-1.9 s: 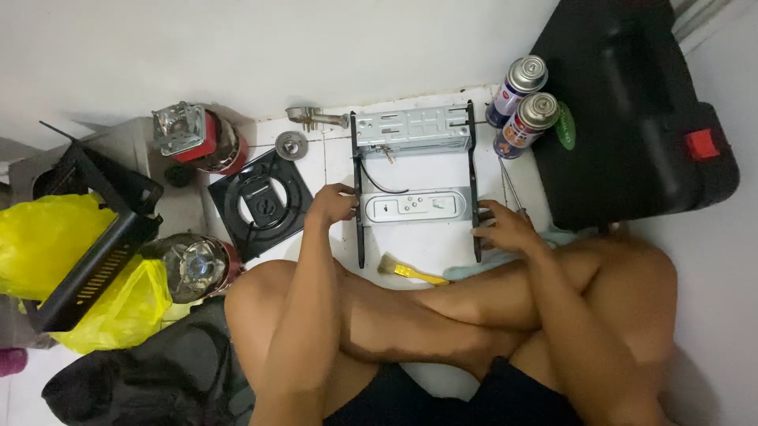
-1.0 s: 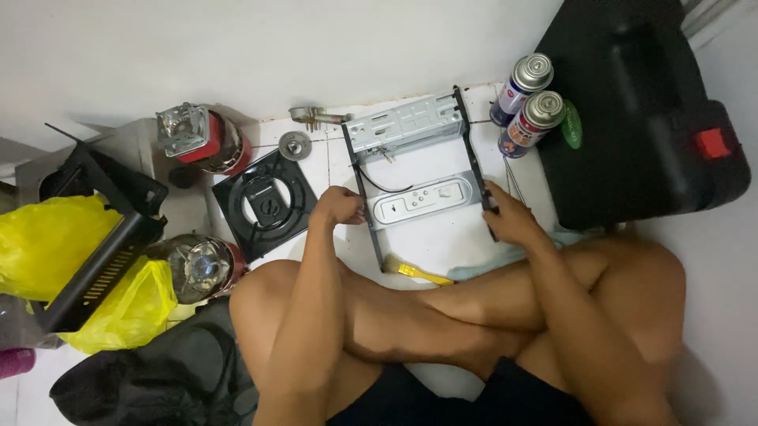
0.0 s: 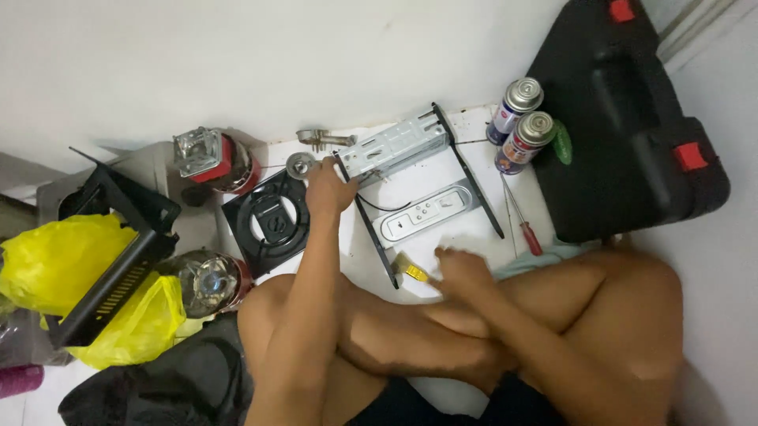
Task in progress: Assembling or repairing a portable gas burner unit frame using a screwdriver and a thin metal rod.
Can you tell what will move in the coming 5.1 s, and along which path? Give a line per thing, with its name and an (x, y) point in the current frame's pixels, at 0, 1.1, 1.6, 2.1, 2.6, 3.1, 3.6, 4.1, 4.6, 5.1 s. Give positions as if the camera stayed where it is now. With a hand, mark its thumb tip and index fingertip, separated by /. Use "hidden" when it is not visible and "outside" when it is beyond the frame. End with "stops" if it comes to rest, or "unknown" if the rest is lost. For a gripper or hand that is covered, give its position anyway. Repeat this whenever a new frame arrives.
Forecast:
stove frame with black rails: (400, 160) (394, 186) (387, 195) (380, 191) (366, 198) (360, 203) (359, 207) (356, 206) (367, 212) (365, 214)
silver oval-embossed plate: (425, 213) (429, 223) (434, 224) (423, 212) (429, 219) (414, 220) (412, 226) (417, 217) stops
yellow paintbrush: (416, 272) (472, 259) (482, 304) (461, 264) (461, 264) (461, 264) (469, 241) (491, 211) stops
left hand: (356, 180)/(335, 163) (360, 199)/(336, 192) (358, 224)/(336, 220) (368, 223)/(333, 212) (353, 229)/(329, 227) (350, 226)/(320, 234) (347, 237)/(318, 239) (352, 233)/(321, 234) (364, 224)/(336, 228) (379, 134)/(361, 156)
right hand: (432, 277)/(440, 256) (463, 276)/(469, 252) (471, 244)/(477, 253) (438, 211)/(441, 218) (442, 204)/(450, 204) (427, 212)/(433, 207) (486, 251)/(475, 238) (477, 290)/(480, 291) (491, 255)/(495, 242) (444, 265)/(457, 255)

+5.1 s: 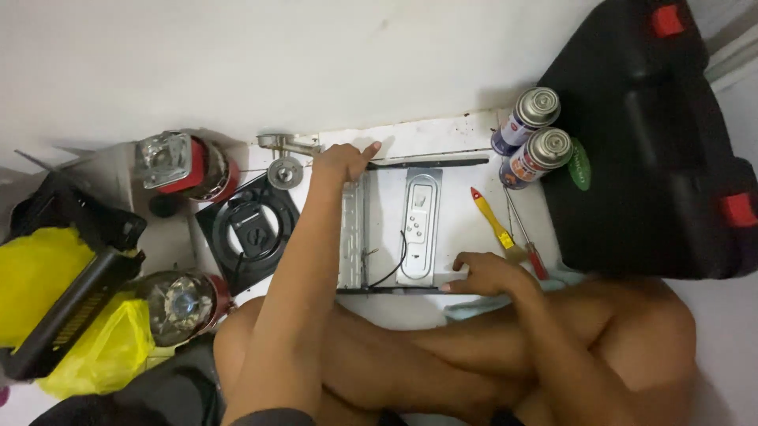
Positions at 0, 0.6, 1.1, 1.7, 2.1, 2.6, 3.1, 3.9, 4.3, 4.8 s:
left hand: (377, 142)/(357, 162) (381, 154)/(357, 166) (393, 159)/(376, 167) (402, 206)/(401, 196) (400, 255)/(402, 248) (407, 269)/(402, 258) (403, 279)/(402, 258) (398, 275)/(399, 259) (367, 266)/(367, 247) outside
right hand: (445, 287)/(459, 272) (437, 241)/(438, 237) (441, 241)/(441, 238) (444, 239)/(443, 233) (442, 238)/(441, 235) (442, 239)/(437, 236) (441, 243)/(438, 233) (442, 260)/(440, 233) (456, 258)/(451, 247) (380, 386)/(391, 363)

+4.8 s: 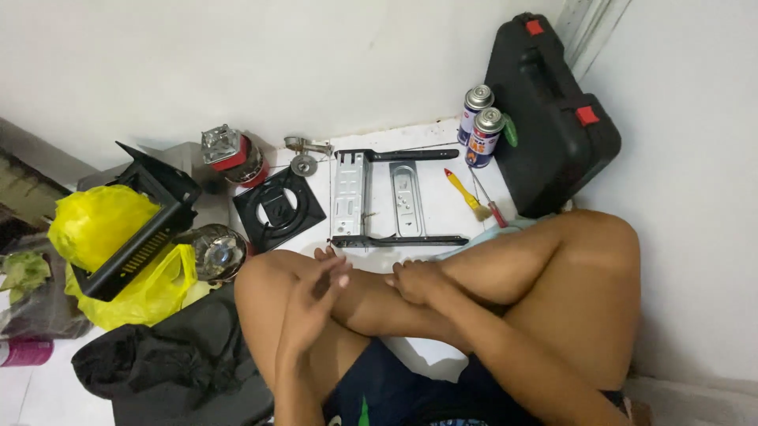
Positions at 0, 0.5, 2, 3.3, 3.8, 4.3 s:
left hand: (348, 278)/(347, 259) (338, 351)/(341, 321) (308, 195)/(308, 195) (320, 187)/(315, 185) (327, 166)/(326, 162) (422, 201)/(419, 200)
right hand: (392, 279)/(400, 274) (406, 259)/(437, 256) (448, 255)/(446, 240) (480, 188)/(480, 194) (485, 191)/(485, 194) (497, 203)/(501, 214)

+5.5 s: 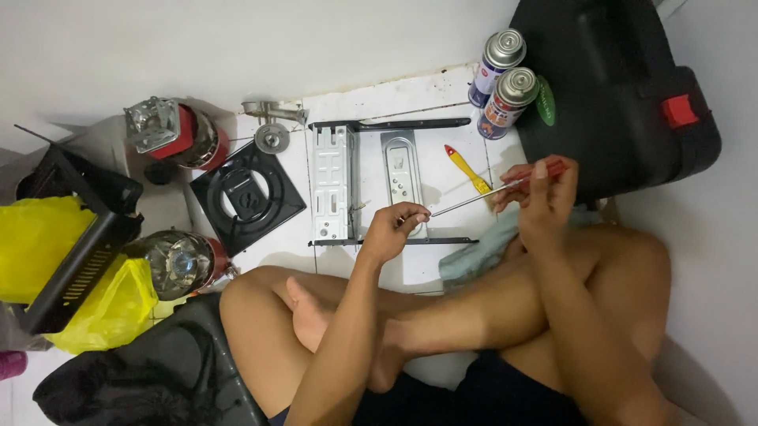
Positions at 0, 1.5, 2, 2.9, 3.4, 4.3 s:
left hand: (422, 218)/(427, 215) (411, 207)/(415, 203) (403, 204)/(384, 201) (393, 196)/(391, 195) (394, 197)/(393, 196) (409, 198)/(400, 188)
right hand: (547, 166)/(543, 161) (522, 172)/(522, 163) (531, 163)/(531, 157) (525, 167)/(527, 160) (531, 165)/(532, 158) (526, 176)/(527, 174)

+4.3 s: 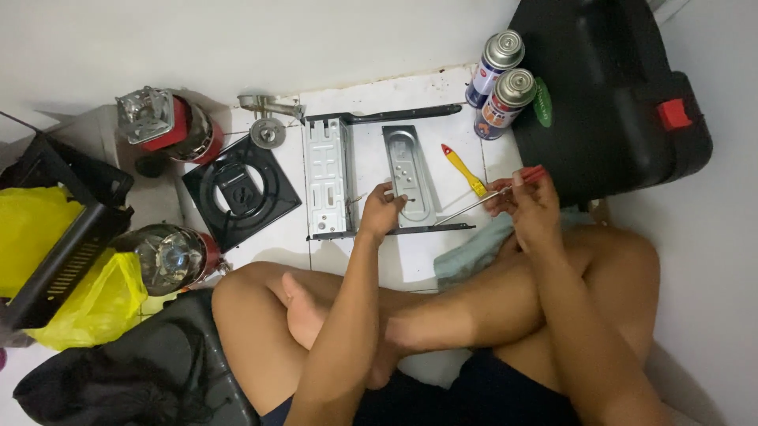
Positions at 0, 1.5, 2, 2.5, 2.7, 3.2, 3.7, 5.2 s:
left hand: (404, 196)/(395, 187) (400, 210)/(396, 206) (403, 209)/(399, 206) (402, 211)/(396, 207) (402, 212)/(398, 208) (413, 221)/(400, 207) (418, 234)/(400, 208) (416, 232)/(400, 205)
right hand: (519, 175)/(521, 173) (522, 184)/(525, 183) (509, 190)/(513, 187) stops

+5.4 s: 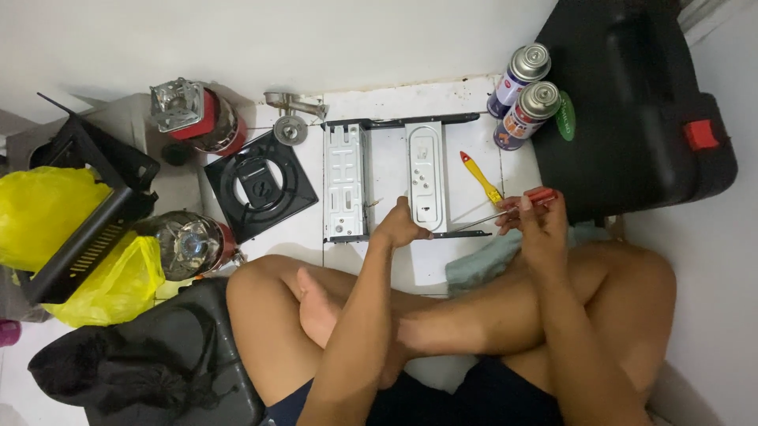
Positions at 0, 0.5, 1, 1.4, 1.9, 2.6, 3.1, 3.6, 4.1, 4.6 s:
red-handled screwdriver: (507, 212) (504, 212) (504, 211) (504, 211) (505, 212) (504, 213) (503, 212) (504, 211) (497, 213) (484, 216)
left hand: (428, 236)/(412, 209) (428, 236)/(409, 209) (427, 233)/(407, 209) (421, 224)/(405, 208) (416, 215)/(402, 209) (427, 228)/(405, 211) (426, 229)/(407, 209) (427, 237)/(408, 208) (429, 234)/(409, 205) (430, 230)/(408, 204)
right hand: (527, 197)/(530, 192) (521, 198)/(525, 191) (521, 198)/(523, 191) (522, 198)/(523, 192) (524, 198)/(526, 191) (525, 200)/(527, 193) (524, 198)/(527, 190) (524, 197)/(527, 189) (511, 202)/(513, 193) (495, 212)/(501, 201)

